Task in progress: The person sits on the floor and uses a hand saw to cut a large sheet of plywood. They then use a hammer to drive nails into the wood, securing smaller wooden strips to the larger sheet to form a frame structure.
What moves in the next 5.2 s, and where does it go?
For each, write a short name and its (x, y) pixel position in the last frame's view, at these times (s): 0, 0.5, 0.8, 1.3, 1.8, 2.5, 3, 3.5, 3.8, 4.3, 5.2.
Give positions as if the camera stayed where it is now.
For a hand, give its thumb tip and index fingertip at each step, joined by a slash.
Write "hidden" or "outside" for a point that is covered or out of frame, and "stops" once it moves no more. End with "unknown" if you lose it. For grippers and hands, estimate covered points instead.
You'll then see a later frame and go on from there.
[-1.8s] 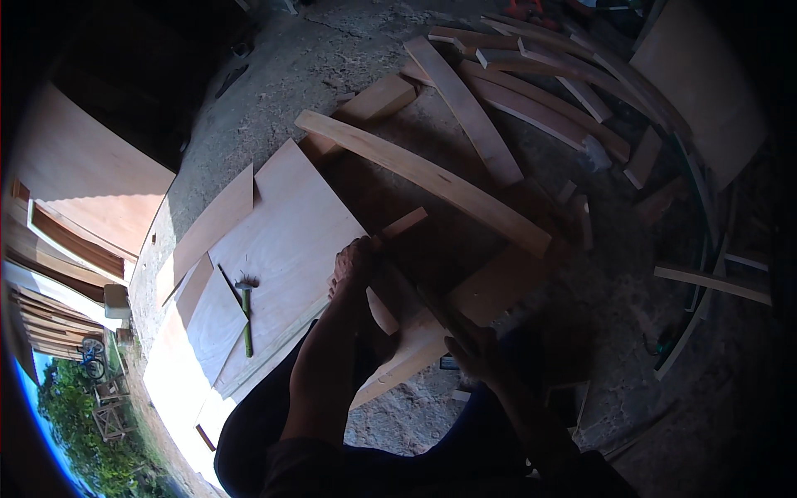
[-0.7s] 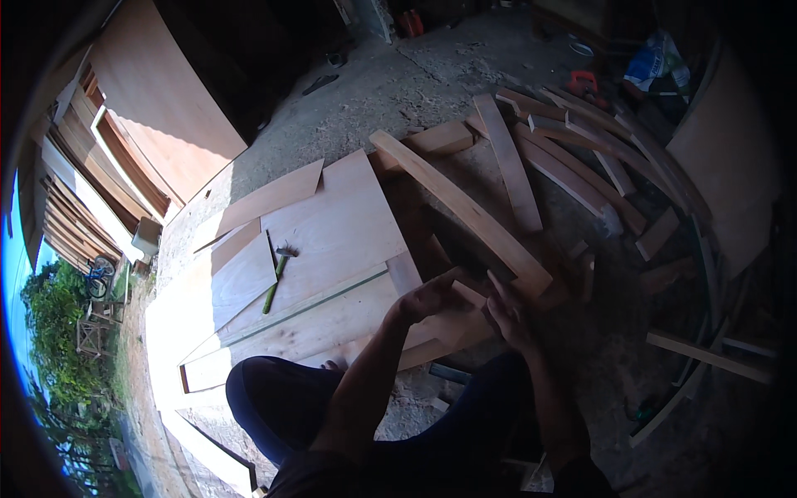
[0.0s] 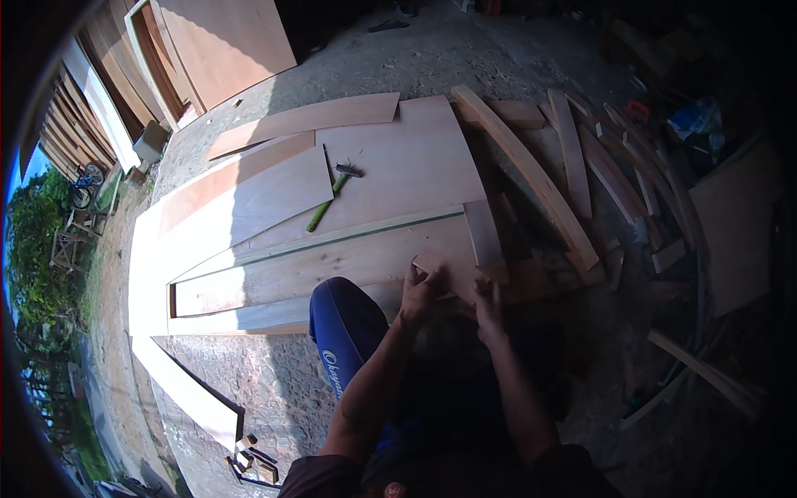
short rectangular plywood strip: (448, 276) (410, 255) (400, 252) (398, 250) (403, 250) (398, 251) (408, 250) (425, 245) (422, 245) (416, 251) (404, 249)
green-handled hammer: (333, 194) (333, 194) (333, 194) (333, 194) (333, 194) (333, 194) (333, 194) (333, 194) (342, 185) (427, 222) (435, 284)
left hand: (437, 265)/(439, 261) (404, 258)/(410, 255) (395, 251)/(400, 248) (395, 247)/(400, 244) (404, 259)/(402, 267) (400, 259)/(399, 266) (409, 259)/(402, 268) (429, 270)/(424, 268) (426, 265)/(422, 268) (419, 259)/(414, 267) (410, 258)/(408, 264)
right hand: (473, 283)/(479, 281) (420, 279)/(434, 279) (412, 278)/(425, 278) (416, 276)/(424, 276) (415, 277)/(423, 278) (509, 349)/(518, 348) (443, 299)/(450, 304) (319, 225)/(322, 212) (343, 212)/(353, 197) (447, 246)/(454, 239) (454, 294)/(467, 284)

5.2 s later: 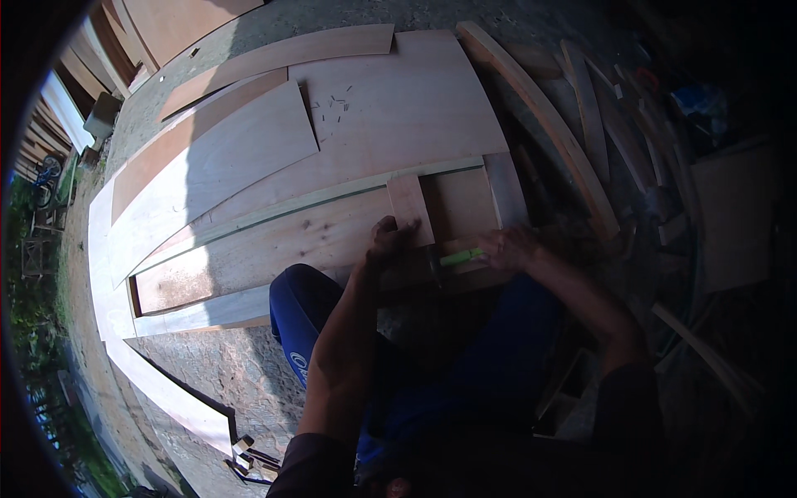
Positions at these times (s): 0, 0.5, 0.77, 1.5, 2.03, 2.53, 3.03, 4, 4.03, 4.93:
green-handled hammer: (461, 258) (458, 258) (451, 258) (443, 266) (426, 198) (419, 189) (437, 269) (437, 268) (439, 270) (428, 196)
left hand: (420, 221)/(414, 227) (423, 220)/(417, 228) (411, 214)/(406, 226) (408, 216)/(393, 221) (421, 234)/(386, 215) (418, 243)/(385, 213) (417, 245)/(396, 217) (415, 247)/(396, 223) (415, 247)/(396, 224) unknown
right hand: (475, 265)/(490, 253) (475, 261)/(487, 256) (463, 279)/(467, 279) (448, 285)/(450, 287) (435, 226)/(440, 229) (426, 214)/(434, 219) (434, 293)/(440, 296) (436, 289)/(440, 296) (435, 291)/(440, 297) (432, 225)/(439, 227)

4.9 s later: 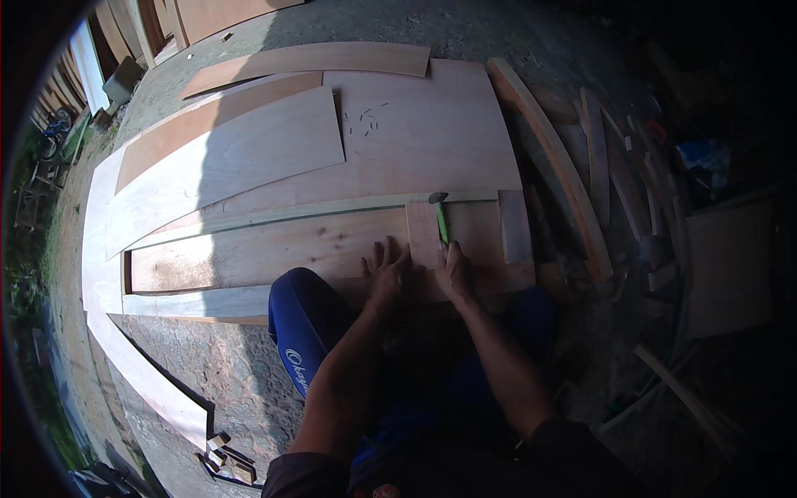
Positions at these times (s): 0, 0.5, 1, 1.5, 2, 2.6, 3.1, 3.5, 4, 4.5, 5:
green-handled hammer: (442, 222) (435, 215) (432, 218) (436, 217) (441, 218) (439, 217) (446, 275) (433, 290) (422, 291) (432, 281) (390, 280)
right hand: (438, 249)/(445, 252) (436, 243)/(442, 245) (434, 242)/(441, 250) (438, 241)/(444, 246) (443, 238)/(449, 247) (440, 238)/(447, 246) (442, 300)/(450, 306) (431, 315)/(437, 321) (424, 316)/(431, 319) (424, 304)/(431, 292) (413, 302)/(413, 285)

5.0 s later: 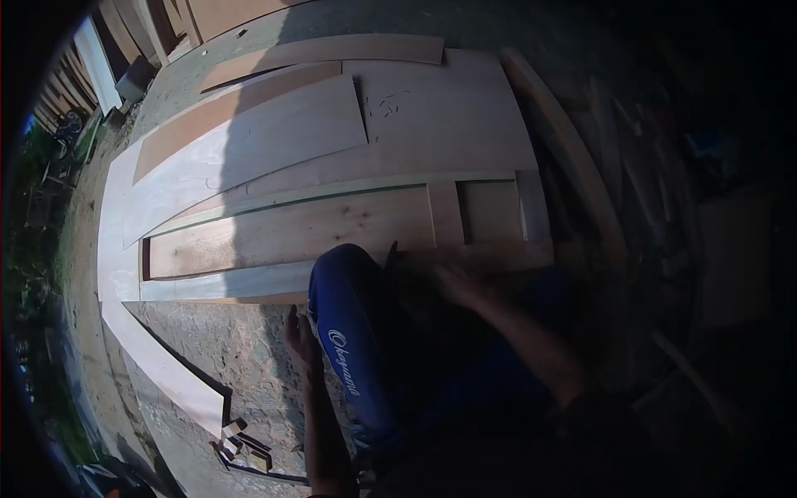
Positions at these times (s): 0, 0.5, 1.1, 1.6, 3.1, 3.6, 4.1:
green-handled hammer: (417, 264) (447, 270) stops
bunch of small nails: hidden hidden hidden (552, 380) (574, 400) (585, 371) (544, 300)
left hand: (302, 317)/(293, 306) (409, 238)/(410, 219) (424, 255)/(424, 246) (426, 260)/(427, 251) (555, 313)/(562, 307) (595, 338)/(598, 363) (547, 293)/(549, 293)
right hand: (439, 287)/(439, 271) (577, 358)/(579, 353) (553, 381)/(555, 377) (549, 388)/(552, 375) (580, 396)/(573, 397) (583, 372)/(577, 372) (543, 306)/(548, 304)

